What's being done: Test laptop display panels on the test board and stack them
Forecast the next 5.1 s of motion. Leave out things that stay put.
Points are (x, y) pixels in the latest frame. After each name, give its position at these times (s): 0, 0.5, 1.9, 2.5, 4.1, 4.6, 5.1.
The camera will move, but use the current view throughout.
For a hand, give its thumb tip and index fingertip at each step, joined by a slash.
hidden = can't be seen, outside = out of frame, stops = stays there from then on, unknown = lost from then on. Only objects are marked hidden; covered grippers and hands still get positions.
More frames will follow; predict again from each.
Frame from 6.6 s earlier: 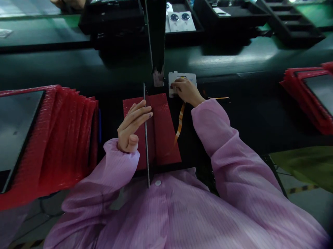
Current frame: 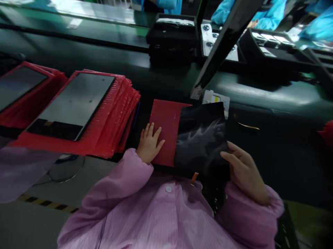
laptop display panel: (201, 140) (193, 124) (174, 124) (171, 133) hidden hidden hidden
red bubble-wrap pad: (166, 133) (165, 139) (164, 124) (175, 134) stops
left hand: (163, 140)/(161, 128) (162, 143)/(161, 130) (162, 134)/(165, 129) (160, 131)/(160, 133) unknown
right hand: (216, 150)/(211, 140) (206, 124)/(201, 121) (173, 144)/(170, 129) (184, 134)/(189, 124) (211, 225)/(206, 229) (221, 226)/(214, 229) (224, 220)/(205, 194)

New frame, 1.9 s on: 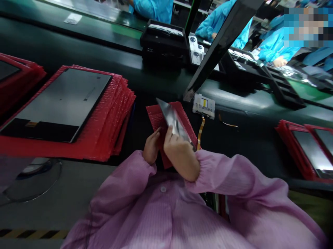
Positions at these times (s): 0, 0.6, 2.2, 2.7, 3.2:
laptop display panel: (174, 123) (169, 133) hidden hidden hidden
red bubble-wrap pad: (160, 124) (170, 134) stops
right hand: (175, 142)/(169, 128) (181, 133)/(184, 124) (209, 215)/(203, 220) (216, 214)/(209, 219) (223, 205)/(204, 185)

